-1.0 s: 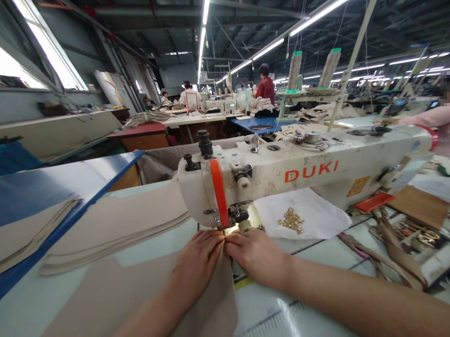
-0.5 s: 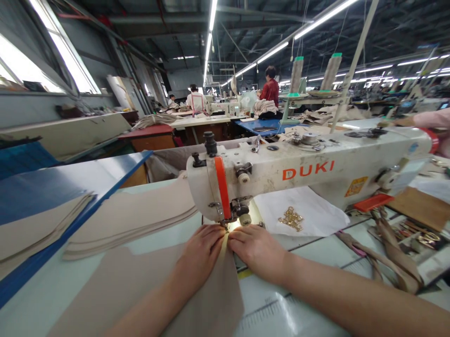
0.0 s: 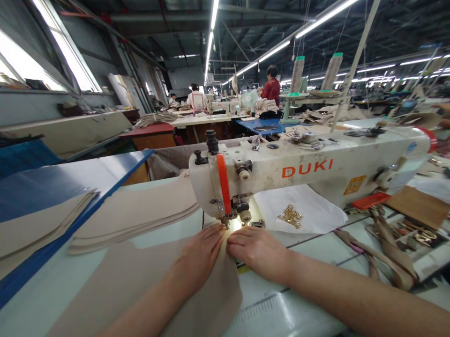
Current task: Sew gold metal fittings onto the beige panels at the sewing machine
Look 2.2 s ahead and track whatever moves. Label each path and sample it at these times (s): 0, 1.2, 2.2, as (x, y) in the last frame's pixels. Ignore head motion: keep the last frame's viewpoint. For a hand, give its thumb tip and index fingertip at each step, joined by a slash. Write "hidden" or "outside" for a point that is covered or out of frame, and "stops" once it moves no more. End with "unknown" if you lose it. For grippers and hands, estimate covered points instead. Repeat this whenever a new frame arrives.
beige panel: (155, 286) (137, 299) (101, 170)
left hand: (221, 241)/(227, 233) (216, 254)/(223, 243) (38, 226)/(75, 194)
right hand: (230, 260)/(235, 258) (225, 272)/(229, 271) (216, 285)/(202, 281)

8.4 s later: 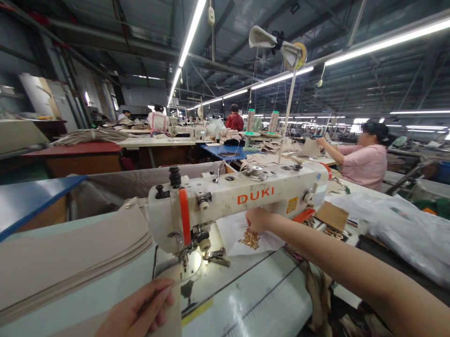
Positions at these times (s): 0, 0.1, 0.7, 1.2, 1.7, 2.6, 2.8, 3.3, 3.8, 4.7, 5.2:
gold metal fitting: hidden hidden (244, 243) (195, 283) (169, 299) (172, 306) (171, 302) (167, 307) (166, 304) (164, 306) (168, 304)
small beige fabric tab: hidden hidden hidden hidden (167, 302) (168, 311) (167, 307) (163, 311) (160, 311) (168, 301) (173, 298)

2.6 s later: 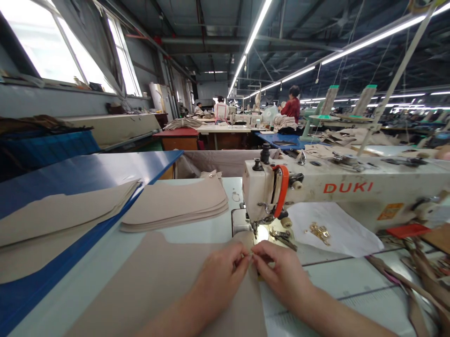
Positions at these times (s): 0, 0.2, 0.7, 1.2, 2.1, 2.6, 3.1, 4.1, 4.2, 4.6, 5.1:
beige panel: (167, 286) (167, 286) (167, 286) (167, 286) (167, 286) (167, 286) (167, 286) (171, 281) (169, 284) (168, 298) (168, 296)
small beige fabric tab: (248, 256) (248, 253) (248, 255) (246, 254) (250, 250) (253, 249) (251, 250) (257, 251) (256, 248) (251, 252) hidden
left hand: (247, 258)/(249, 266) (248, 257)/(248, 264) (252, 258)/(248, 251) (251, 252)/(246, 251) (242, 260)/(242, 261) (252, 255)/(245, 249) (247, 254)/(245, 255) (243, 258)/(246, 235) (242, 266)/(247, 239) (242, 266)/(246, 247) (251, 253)/(253, 262)
right hand: (256, 258)/(252, 264) (256, 258)/(248, 263) (250, 260)/(255, 258) (251, 252)/(253, 251) (258, 259)/(254, 261) (256, 255)/(256, 257) (253, 256)/(253, 253) (261, 253)/(263, 255) (259, 252)/(261, 255) (255, 257)/(258, 262) (255, 254)/(259, 264)

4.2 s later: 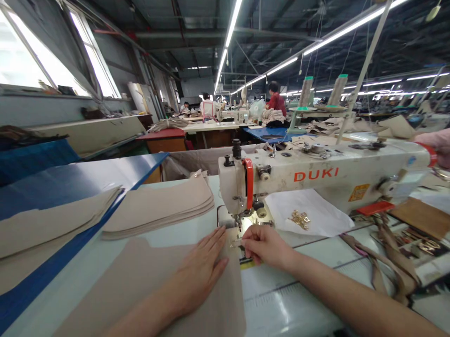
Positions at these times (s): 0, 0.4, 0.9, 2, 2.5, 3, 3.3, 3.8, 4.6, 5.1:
beige panel: (155, 288) (153, 302) (154, 300) (159, 292) (159, 297) stops
left hand: (225, 261)/(230, 235) (224, 262)/(228, 243) (233, 248)/(236, 256) (234, 246)/(236, 256) (234, 246)/(237, 252) (235, 245)/(239, 251) stops
right hand: (241, 246)/(243, 248) (239, 251)/(240, 256) (239, 249)/(241, 257) (239, 288)/(244, 286) (243, 288)/(251, 291) (243, 289)/(250, 292) (243, 288)/(251, 292) (243, 285)/(248, 290) (241, 280)/(243, 278) (240, 268)/(241, 264)

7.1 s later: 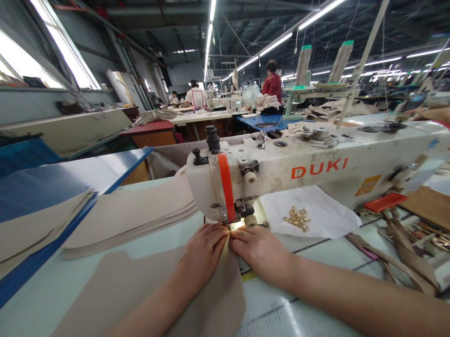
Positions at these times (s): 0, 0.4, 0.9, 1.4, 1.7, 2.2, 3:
beige panel: (151, 292) (146, 305) (146, 301) (147, 301) (148, 298) (146, 302) (148, 297)
left hand: (226, 234)/(232, 235) (224, 242)/(231, 236) (222, 244)/(232, 236) (227, 235)/(230, 237) (227, 233)/(230, 237) (226, 238)/(231, 238) (222, 239)/(228, 233)
right hand: (234, 254)/(233, 251) (235, 262)/(233, 257) (234, 265)/(234, 261) stops

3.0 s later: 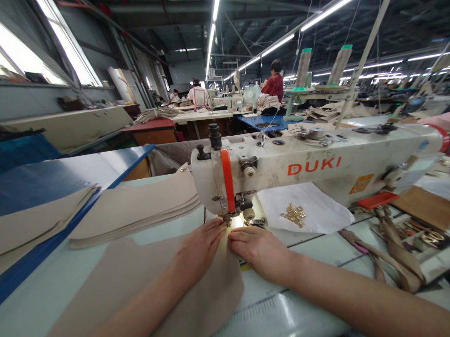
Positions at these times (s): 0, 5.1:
beige panel: (151, 284) outside
beige panel: (137, 205) (144, 322)
right hand: (233, 256)/(231, 253) (208, 319)/(191, 298)

